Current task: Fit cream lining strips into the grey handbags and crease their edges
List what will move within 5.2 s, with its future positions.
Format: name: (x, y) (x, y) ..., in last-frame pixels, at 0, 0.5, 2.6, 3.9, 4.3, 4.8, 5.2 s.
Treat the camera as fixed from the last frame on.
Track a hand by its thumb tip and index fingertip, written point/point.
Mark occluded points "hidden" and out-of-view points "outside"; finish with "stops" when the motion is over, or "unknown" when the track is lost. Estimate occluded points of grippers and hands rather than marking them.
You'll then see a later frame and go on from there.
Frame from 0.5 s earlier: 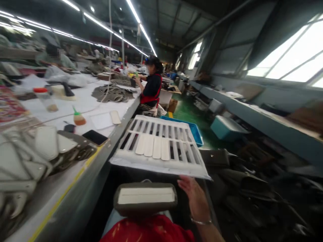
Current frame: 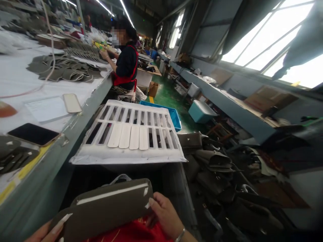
grey handbag with lining fitted: (114, 195) (117, 197) (115, 200) (120, 196) (111, 199) stops
grey studded base panel: (105, 214) (116, 197) (116, 196) (119, 195) (110, 198) (110, 199) (107, 196)
right hand: (149, 198)/(148, 203) (146, 187)/(151, 195) (149, 188)/(152, 195) (146, 185)/(149, 179) (142, 185)/(144, 182) (141, 185)/(145, 181) (97, 219)/(102, 182)

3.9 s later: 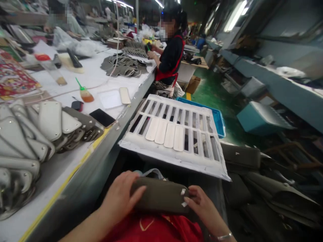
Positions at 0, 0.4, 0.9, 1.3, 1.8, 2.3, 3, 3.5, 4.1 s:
grey handbag with lining fitted: (159, 196) (151, 195) (151, 196) (150, 194) (150, 195) (150, 196) (158, 198) (156, 197) (155, 204)
grey studded base panel: (159, 196) (151, 194) (151, 195) (150, 193) (150, 193) (150, 194) (158, 197) (156, 195) (156, 199)
left hand: (144, 189)/(141, 181) (124, 187)/(116, 195) (124, 188)/(114, 192) (125, 189)/(114, 193) (124, 187)/(120, 182) (122, 189)/(124, 173) (145, 204)/(153, 183) (150, 211)/(162, 187) (151, 198)/(156, 182)
right hand: (187, 197)/(189, 190) (182, 195)/(183, 191) (182, 195)/(183, 190) (142, 212)/(147, 177) (131, 206)/(133, 179) (139, 216)/(142, 178) (166, 217)/(168, 184) (165, 220)/(166, 181) (164, 184)/(166, 177)

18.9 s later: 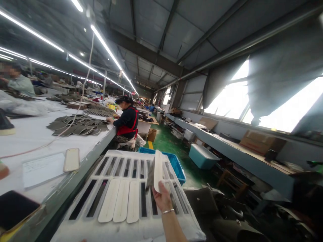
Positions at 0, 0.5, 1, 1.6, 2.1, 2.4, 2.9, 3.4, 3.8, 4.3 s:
lining pouch with cream base strip: (157, 171) (126, 222) outside outside outside outside outside outside outside outside
right hand: (161, 183)/(161, 183) (152, 228)/(146, 213) outside outside outside outside outside outside outside outside

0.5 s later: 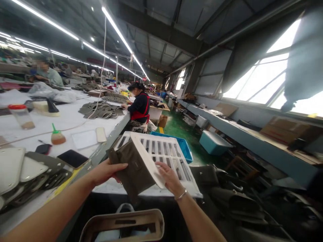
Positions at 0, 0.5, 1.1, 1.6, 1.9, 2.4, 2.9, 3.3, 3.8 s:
grey open-bottomed handbag shell: (123, 229) (123, 229) outside outside outside (120, 241) outside (125, 241) outside
lining pouch with cream base strip: (144, 163) (134, 196) (128, 211) (125, 214) (124, 218) (116, 231) (115, 233) (118, 232) (121, 231)
left hand: (126, 165)/(128, 166) (118, 215)/(123, 200) (101, 238)/(105, 234) (83, 222)/(88, 220) (94, 218)/(96, 208) (92, 218)/(97, 211) (89, 220)/(89, 233) (88, 223)/(86, 231) (95, 222)/(91, 223)
right hand: (160, 169)/(156, 164) (141, 217)/(145, 184) (141, 236)/(138, 198) (135, 230)/(127, 203) (133, 239)/(126, 205) (132, 240)/(123, 223) (133, 234)/(125, 225) (132, 230)/(123, 224) (133, 227)/(123, 223)

